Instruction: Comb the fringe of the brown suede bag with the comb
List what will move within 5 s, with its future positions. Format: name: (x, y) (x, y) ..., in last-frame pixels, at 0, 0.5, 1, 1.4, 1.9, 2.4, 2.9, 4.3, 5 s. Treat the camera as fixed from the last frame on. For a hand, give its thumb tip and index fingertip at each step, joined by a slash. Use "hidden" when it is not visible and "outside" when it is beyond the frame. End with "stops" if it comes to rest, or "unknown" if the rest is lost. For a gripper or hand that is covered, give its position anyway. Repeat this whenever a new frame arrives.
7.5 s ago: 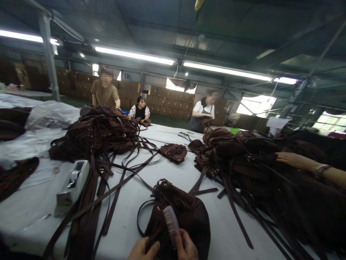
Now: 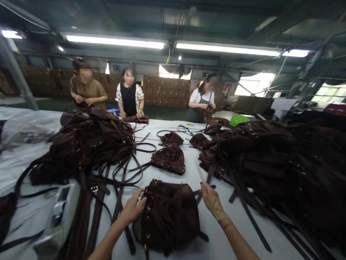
brown suede fringed bag: (170, 215) (168, 233) outside outside outside outside (179, 259) outside outside
pale lilac plastic comb: (202, 178) (195, 224) (218, 259) outside outside (174, 254) (176, 249) outside (140, 252)
left hand: (145, 200)/(145, 192) (148, 238)/(145, 226) outside/(172, 252) (154, 232)/(159, 220) (158, 234)/(162, 238) (143, 224)/(144, 221) outside outside outside
right hand: (201, 185)/(198, 186) (190, 236)/(193, 220) unknown

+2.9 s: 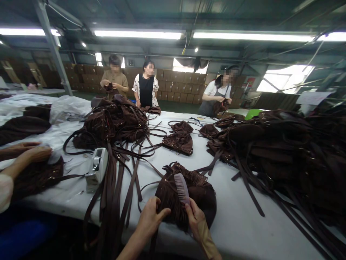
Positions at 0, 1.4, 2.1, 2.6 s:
pale lilac plastic comb: (183, 194) (174, 196) (157, 189) hidden
left hand: (166, 205)/(160, 202) (160, 210)/(161, 217) (168, 199)/(167, 206) (165, 190)/(160, 199)
right hand: (186, 201)/(182, 197) (180, 205)/(177, 202) (158, 215)/(159, 207) (152, 219)/(157, 197)

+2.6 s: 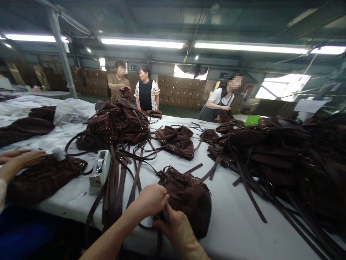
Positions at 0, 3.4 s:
brown suede fringed bag: (184, 202) (179, 207)
left hand: (169, 194)/(164, 203) (170, 188)/(174, 186)

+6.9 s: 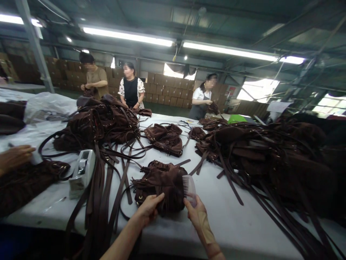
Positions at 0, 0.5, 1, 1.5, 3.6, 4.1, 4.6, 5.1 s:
pale lilac plastic comb: hidden hidden hidden hidden (159, 179) (152, 204) (177, 210) (175, 200)
left hand: (166, 191)/(163, 201) (161, 198)/(159, 204) (157, 198)/(155, 209) (159, 183)/(155, 189) unknown
right hand: (185, 196)/(187, 197) (191, 194)/(189, 198) (167, 196)/(163, 177) (146, 197)/(149, 199) (160, 186)/(156, 185) (152, 213)/(153, 197) (175, 219)/(171, 212) (173, 192)/(171, 197)

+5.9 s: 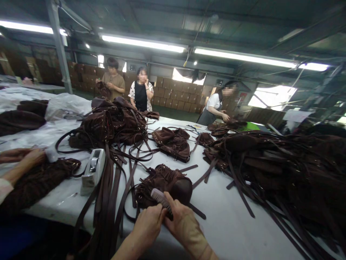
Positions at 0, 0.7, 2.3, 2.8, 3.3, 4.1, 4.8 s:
brown suede fringed bag: (165, 189) (166, 195) (165, 207) (175, 207) (188, 209) (187, 219) (181, 209)
pale lilac plastic comb: (162, 201) (155, 194) (198, 193) (208, 195) (219, 198) (223, 215) (196, 223)
left hand: (164, 208)/(162, 216) (165, 205)/(162, 213) (169, 239)/(170, 217) unknown
right hand: (168, 212)/(166, 192) (154, 218)/(157, 209) (192, 200)/(192, 197) unknown

